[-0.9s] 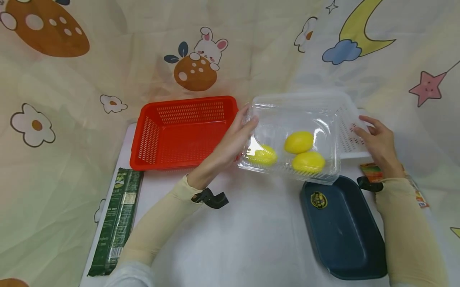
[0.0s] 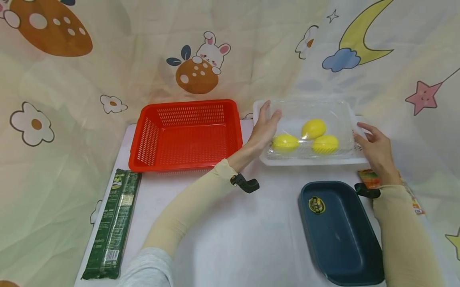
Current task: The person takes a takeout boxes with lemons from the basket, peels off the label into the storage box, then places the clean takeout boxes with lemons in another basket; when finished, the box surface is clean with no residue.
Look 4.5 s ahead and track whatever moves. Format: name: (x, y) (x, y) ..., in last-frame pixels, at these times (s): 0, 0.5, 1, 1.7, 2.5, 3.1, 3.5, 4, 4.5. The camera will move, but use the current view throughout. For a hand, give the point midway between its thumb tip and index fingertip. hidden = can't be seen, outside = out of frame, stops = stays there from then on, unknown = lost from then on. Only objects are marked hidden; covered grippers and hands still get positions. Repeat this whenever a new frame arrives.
left hand: (277, 102) (280, 104) (285, 100) (281, 107) (283, 110) (283, 112) stops

